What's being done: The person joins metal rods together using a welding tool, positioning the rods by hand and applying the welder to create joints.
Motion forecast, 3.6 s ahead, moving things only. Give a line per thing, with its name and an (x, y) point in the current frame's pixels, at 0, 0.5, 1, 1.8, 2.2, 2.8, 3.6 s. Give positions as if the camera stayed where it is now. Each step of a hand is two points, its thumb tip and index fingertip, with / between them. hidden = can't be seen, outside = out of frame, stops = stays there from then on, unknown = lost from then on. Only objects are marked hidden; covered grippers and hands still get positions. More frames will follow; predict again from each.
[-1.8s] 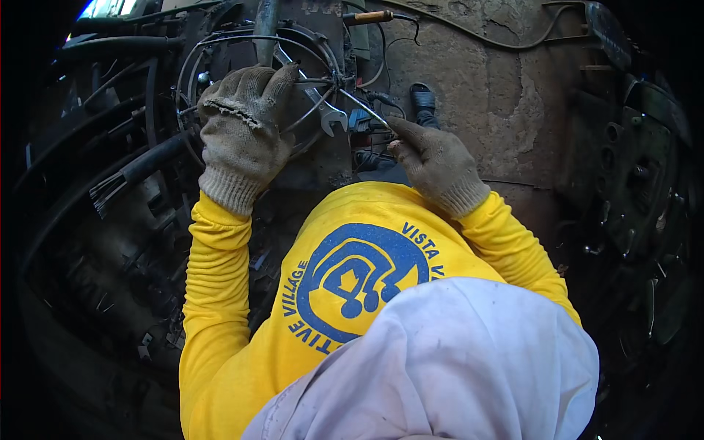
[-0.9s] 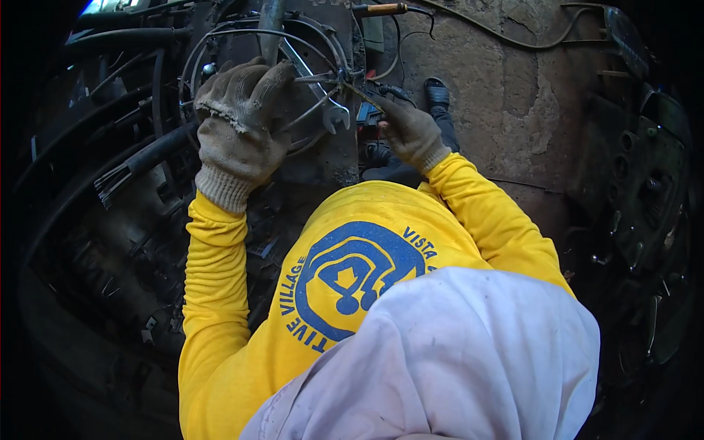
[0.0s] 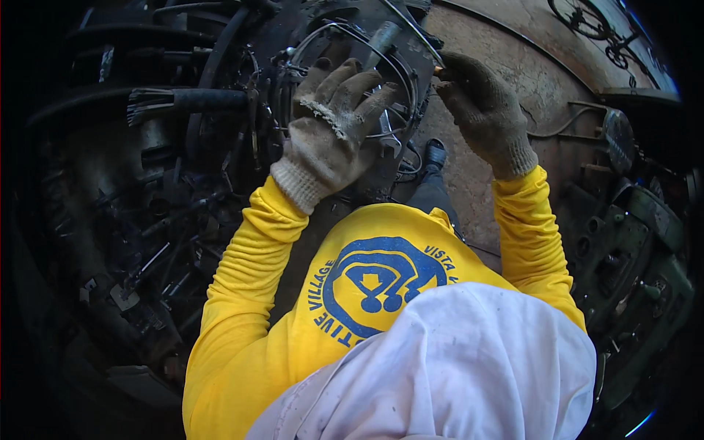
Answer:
curved metal rod cage frame: (357, 77) (311, 107) (332, 93) stops
green-handled screwdriver: (424, 42) (230, 104) (264, 80) (261, 106) stops
left hand: (377, 141)/(388, 86) (244, 105)/(257, 100) (271, 87)/(256, 80) (309, 155)/(280, 147) (290, 108)/(284, 111) (341, 173)/(312, 164) (345, 170)/(326, 159)
right hand: (441, 91)/(443, 56) (356, 133)/(350, 66) (382, 128)/(392, 60) (381, 108)/(394, 48) (372, 103)/(378, 93) (375, 104)/(383, 98) (371, 107)/(382, 100)

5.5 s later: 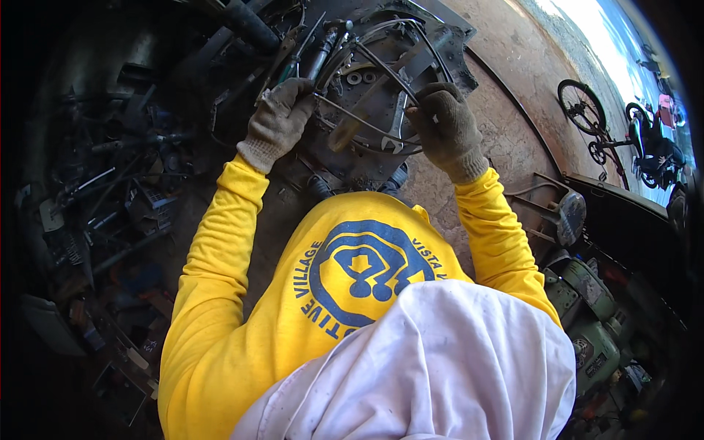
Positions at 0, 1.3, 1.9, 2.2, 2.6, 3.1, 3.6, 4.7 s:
curved metal rod cage frame: (376, 88) (376, 128) (398, 113) (485, 51) (522, 63) (523, 56) (520, 51) (563, 128)
silver open-end wrench: (398, 115) (398, 115) (398, 115) (398, 115) (398, 115) (398, 115) (398, 115) (385, 153)
left hand: (318, 104)/(313, 85) (309, 134)/(312, 121) (321, 145)/(328, 133) (346, 153)/(333, 128) (353, 141)/(337, 119) (339, 145)/(336, 123) (339, 153)/(340, 144) (374, 204)/(369, 192)
right hand: (411, 113)/(423, 108) (419, 140)/(431, 139) (444, 114)/(456, 112) (536, 59)/(545, 58) (562, 88)/(557, 84) (557, 79)/(553, 79) (557, 71)/(550, 72) (590, 152)/(581, 157)

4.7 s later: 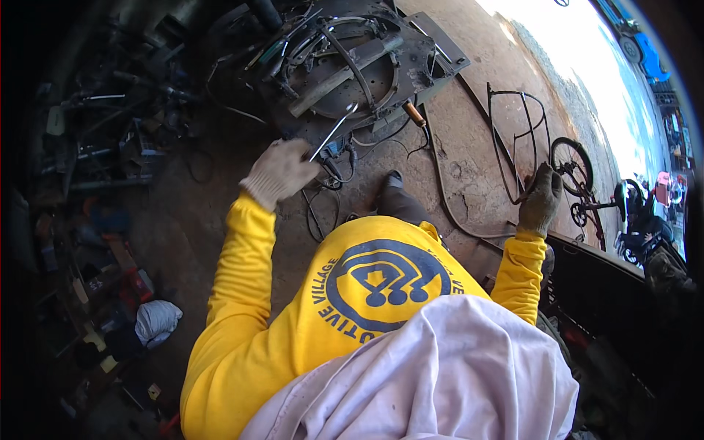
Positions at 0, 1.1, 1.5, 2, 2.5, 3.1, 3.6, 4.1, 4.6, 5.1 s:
curved metal rod cage frame: (519, 137) (474, 49) (479, 16) (502, 18) (524, 25) (519, 23) (528, 32) (522, 33) (512, 32) (491, 8)
silver open-end wrench: (332, 132) (315, 14) (308, 18) (308, 18) (308, 18) (308, 18) (308, 18) (308, 18) (308, 18) hidden
left hand: (306, 170)/(306, 159) outside (432, 20)/(421, 8) (456, 4)/(454, 3) (503, 0)/outside (490, 6)/outside (490, 12)/(490, 5) (490, 17)/(483, 12) (482, 10)/(475, 3) outside
right hand: (548, 164)/(539, 171) (520, 69)/(528, 68) (496, 54)/(513, 50) (511, 54)/(526, 51) (521, 66)/(531, 61) (553, 48)/(561, 41) (552, 21)/(534, 15) (542, 18)/(527, 16) (539, 24)/(518, 19) (534, 36)/(501, 26)

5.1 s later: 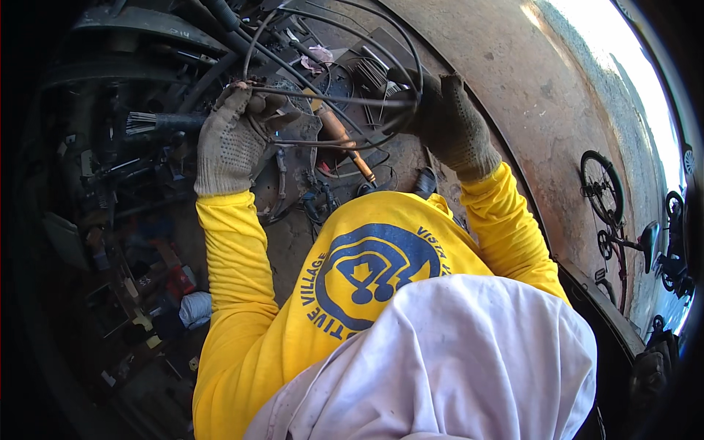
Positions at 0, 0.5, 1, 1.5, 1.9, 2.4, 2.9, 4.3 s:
curved metal rod cage frame: (332, 82) (333, 99) (327, 90) (287, 98) (245, 134) (263, 151) (262, 147) (278, 150)
left hand: (240, 93)/(250, 88) (243, 97)/(256, 103) (245, 106)/(262, 103) (228, 116)/(298, 62) (268, 118)/(242, 46) (274, 132)/(236, 42) (266, 118)/(237, 53) (276, 128)/(246, 55)
right hand: (437, 84)/(393, 76) (473, 79)/(383, 85) (395, 150)/(376, 93) (376, 164)/(343, 141) (419, 125)/(431, 75) (402, 117)/(387, 85) (389, 116)/(377, 87) (400, 125)/(386, 96)

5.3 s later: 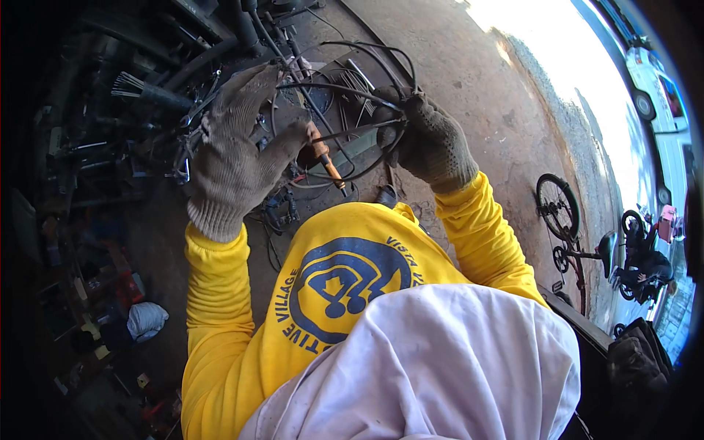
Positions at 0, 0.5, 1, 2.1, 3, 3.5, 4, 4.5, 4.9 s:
curved metal rod cage frame: (350, 110) (282, 160) (251, 176) (226, 171) (245, 209) (272, 234) (280, 193) (280, 176) (267, 155)
black welding electrode holder: hidden hidden hidden outside (356, 56) (291, 113) (355, 99) (358, 105) (388, 100)
left hand: (310, 132)/(284, 72) (278, 193)/(243, 132) (257, 209)/(216, 156) (254, 205)/(185, 192) (266, 236)/(202, 224) (235, 221)/(249, 200) (216, 223)/(236, 192) (222, 200)/(228, 189) (222, 144)/(222, 143)
right hand: (418, 97)/(376, 94) (377, 119)/(322, 127) (342, 154)/(304, 142) outside (345, 112)/(338, 99) (292, 167)/(295, 152) (331, 129)/(332, 123) (334, 140)/(337, 139) (375, 128)/(377, 129)

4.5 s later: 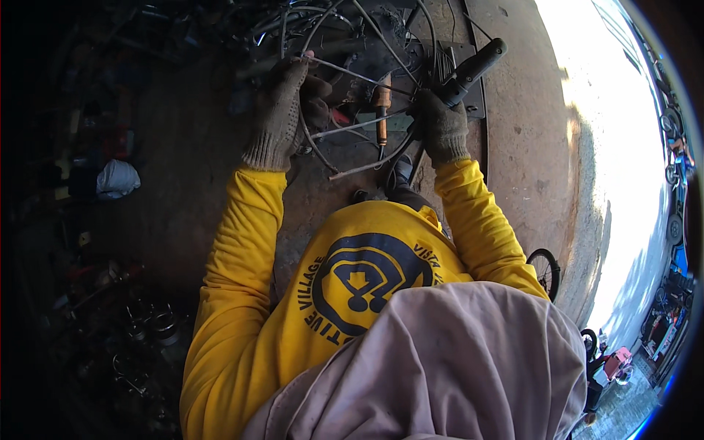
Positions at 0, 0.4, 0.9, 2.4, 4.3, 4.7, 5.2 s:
curved metal rod cage frame: (365, 86) (371, 59) (374, 40) (388, 36) (392, 31) (392, 32) (390, 40)
black welding electrode holder: (462, 79) (479, 94) (479, 79) (427, 97) stops
left hand: (309, 64)/(316, 62) (341, 22)/(337, 24) (342, 1)/(332, 4) (363, 2)/outside outside (366, 2)/outside (367, 6)/outside
right hand: (424, 91)/(424, 93) (457, 108)/(455, 111) (470, 112)/(472, 102) (419, 125)/(432, 112) (419, 123)/(428, 112) (419, 121)/(426, 113) (420, 120)/(430, 99)

